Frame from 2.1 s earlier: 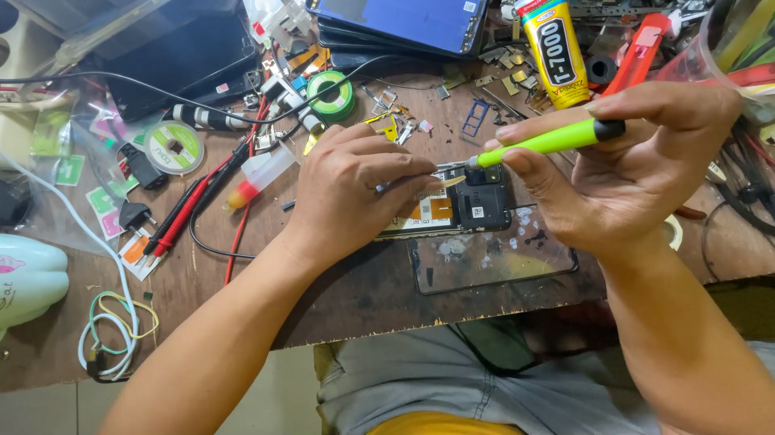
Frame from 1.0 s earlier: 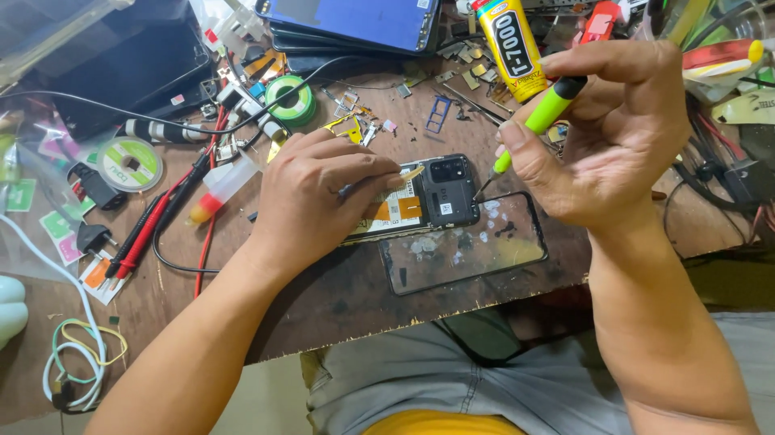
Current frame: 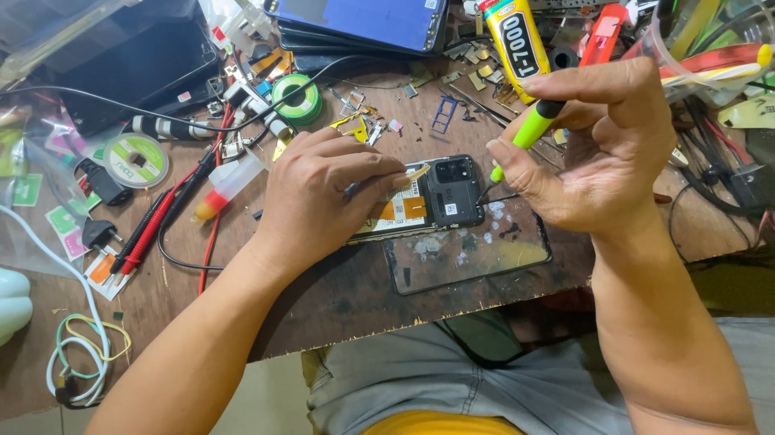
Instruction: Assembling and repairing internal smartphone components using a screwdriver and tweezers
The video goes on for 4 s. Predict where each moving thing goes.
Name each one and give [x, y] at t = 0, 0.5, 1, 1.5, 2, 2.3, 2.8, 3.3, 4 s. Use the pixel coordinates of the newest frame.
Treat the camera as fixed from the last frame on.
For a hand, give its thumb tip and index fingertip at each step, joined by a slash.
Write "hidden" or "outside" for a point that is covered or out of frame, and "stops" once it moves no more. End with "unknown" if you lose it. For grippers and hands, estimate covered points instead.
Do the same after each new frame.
green screwdriver: [523, 140] [527, 157] [509, 169] [499, 204] [498, 172] [487, 141] [474, 119] [497, 119] [513, 109]
opened smartphone with exposed battery: [398, 202] [397, 203] [391, 206] [392, 213] [389, 197] [390, 184] [390, 177] [397, 174] [409, 173]
left hand: [407, 174]/[400, 176] [408, 173]/[401, 175] [412, 174]/[402, 178] [416, 175]/[403, 176] [394, 153]/[385, 166] [398, 148]/[385, 157] [404, 156]/[389, 166] [408, 150]/[399, 159] [413, 149]/[399, 159]
right hand: [495, 140]/[543, 89] [523, 155]/[586, 116] [528, 161]/[547, 128] [491, 215]/[542, 171] [482, 186]/[528, 132] [473, 168]/[522, 122] [487, 116]/[496, 87] [511, 118]/[524, 91] [522, 123]/[528, 87]

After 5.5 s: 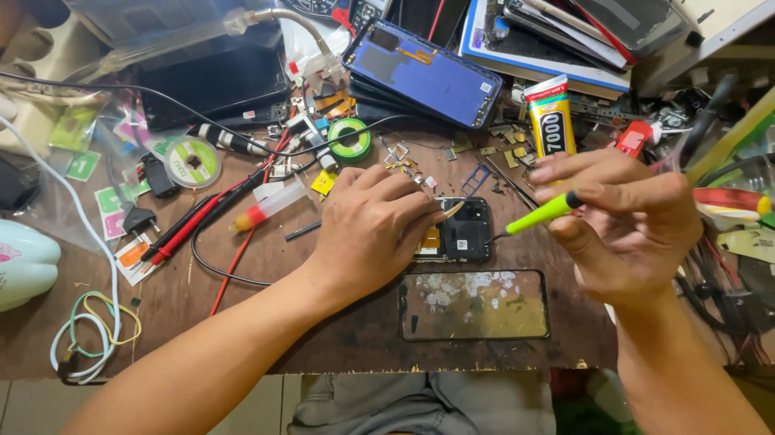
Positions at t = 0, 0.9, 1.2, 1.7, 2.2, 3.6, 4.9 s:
green screwdriver: [536, 216] [533, 219] [530, 224] [534, 239] [527, 236] [566, 198] [525, 223]
left hand: [445, 211]/[429, 207] [444, 210]/[430, 219] [447, 213]/[431, 220] [444, 212]/[426, 219] [444, 212]/[430, 220] [443, 219]/[424, 222] [452, 229]/[427, 230]
right hand: [557, 221]/[604, 200] [548, 220]/[576, 204] [539, 224]/[572, 206] [529, 254]/[589, 229] [532, 243]/[574, 224] [536, 200]/[637, 182] [501, 231]/[574, 197]

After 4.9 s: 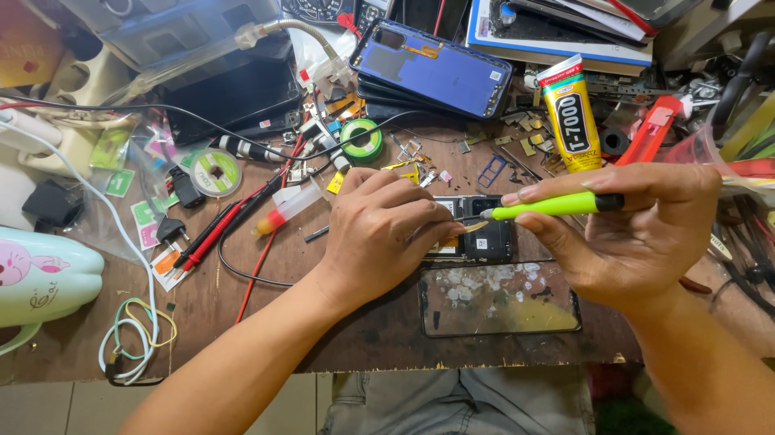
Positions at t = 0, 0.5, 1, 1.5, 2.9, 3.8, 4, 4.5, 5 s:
green screwdriver: [539, 208] [538, 208] [540, 212] [539, 213] [540, 138] [527, 152] [527, 152] [518, 161] [518, 155]
left hand: [466, 220]/[441, 223] [465, 221]/[443, 224] [465, 227]/[442, 229] [469, 231]/[450, 229] [475, 270]/[470, 232] [475, 263]/[471, 234] stops
right hand: [515, 218]/[588, 176] [513, 220]/[579, 176] [511, 216]/[581, 177] [509, 234]/[577, 178] [519, 143]/[589, 95] [508, 162]/[566, 111] [505, 162]/[562, 109] [495, 182]/[552, 133] [518, 166]/[545, 140]

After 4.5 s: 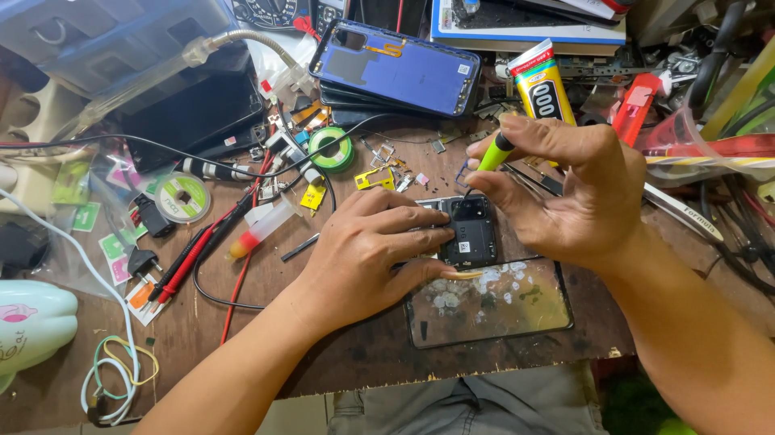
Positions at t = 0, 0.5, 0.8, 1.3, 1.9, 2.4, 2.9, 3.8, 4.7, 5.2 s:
right hand: [470, 184]/[521, 130] [486, 170]/[511, 141] [482, 166]/[520, 140] [486, 159]/[530, 143] [500, 149]/[534, 139] [494, 167]/[535, 143] [493, 167]/[527, 152] [488, 168]/[520, 160] [490, 170]/[536, 147] [477, 162]/[545, 139]

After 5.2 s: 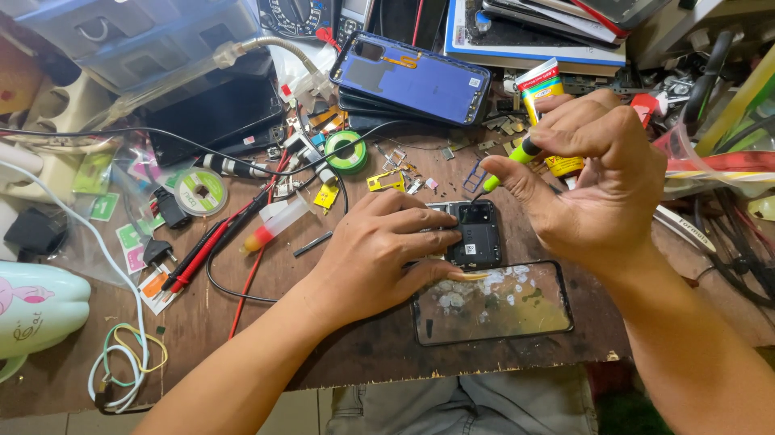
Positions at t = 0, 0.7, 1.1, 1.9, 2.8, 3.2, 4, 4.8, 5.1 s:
green screwdriver: [506, 168] [547, 160] [478, 206] [483, 210] [550, 189] [537, 198] [559, 187] [552, 188] [548, 195]
opened smartphone with exposed battery: [429, 238] [423, 236] [422, 237] [423, 243] [429, 164] [415, 167] [408, 177] [407, 181] [426, 257]
left hand: [463, 272]/[459, 241] [400, 196]/[403, 199] [377, 184]/[376, 200] [370, 176]/[376, 181] [356, 162]/[342, 98] [401, 175]/[386, 176] [391, 176]/[358, 200] [397, 175]/[377, 189] [421, 232]/[451, 187]
right hand: [488, 167]/[552, 147] [507, 186]/[508, 147] [477, 276]/[477, 200] [470, 283]/[454, 191] [493, 177]/[494, 168] [487, 190]/[476, 181] [500, 168]/[493, 163] [502, 168]/[495, 161] [499, 187]/[496, 129]

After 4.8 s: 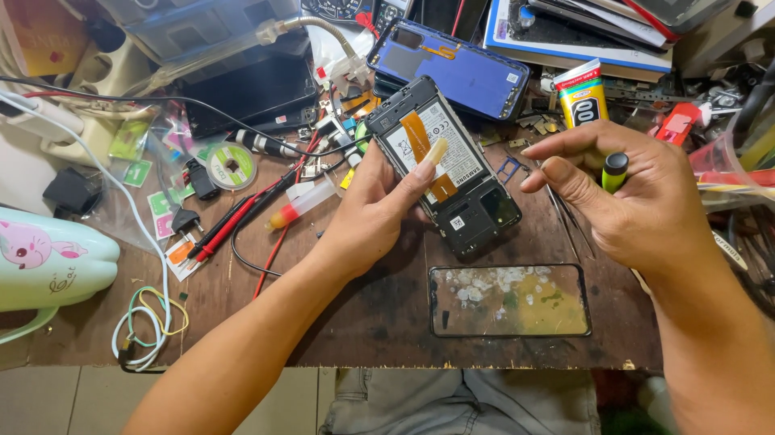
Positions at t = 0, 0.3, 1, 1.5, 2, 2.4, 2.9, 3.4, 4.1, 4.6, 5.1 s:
green screwdriver: [613, 175] [610, 181] [575, 192] [608, 136] [602, 139] [588, 166] [566, 145] stops
opened smartphone with exposed battery: [442, 168] [459, 242] [461, 207] [425, 181] [434, 186] [429, 183] [419, 200] [446, 244] [462, 265] stops
metal tweezers: [563, 217] [563, 217] [563, 217] [563, 217] [563, 217] [563, 217] [568, 176] [613, 109] [630, 129] [626, 125] [624, 137]
left hand: [429, 162]/[407, 175] [454, 218]/[485, 177] [484, 288]/[462, 140] [441, 222]/[420, 115] [442, 232]/[429, 123] [455, 227]/[419, 124] [435, 191]/[426, 160] [467, 223]/[415, 169] [477, 235]/[439, 179] [485, 237]/[485, 199] [485, 232]/[482, 191]
right hand: [540, 162]/[532, 154] [534, 181]/[536, 122] [503, 212]/[501, 167] [590, 144]/[579, 115] [562, 150]/[574, 115] [541, 178]/[575, 183] [557, 177]/[585, 184] [596, 147]/[638, 88] [558, 168]/[592, 142] [565, 165]/[592, 142] [558, 176]/[586, 155]

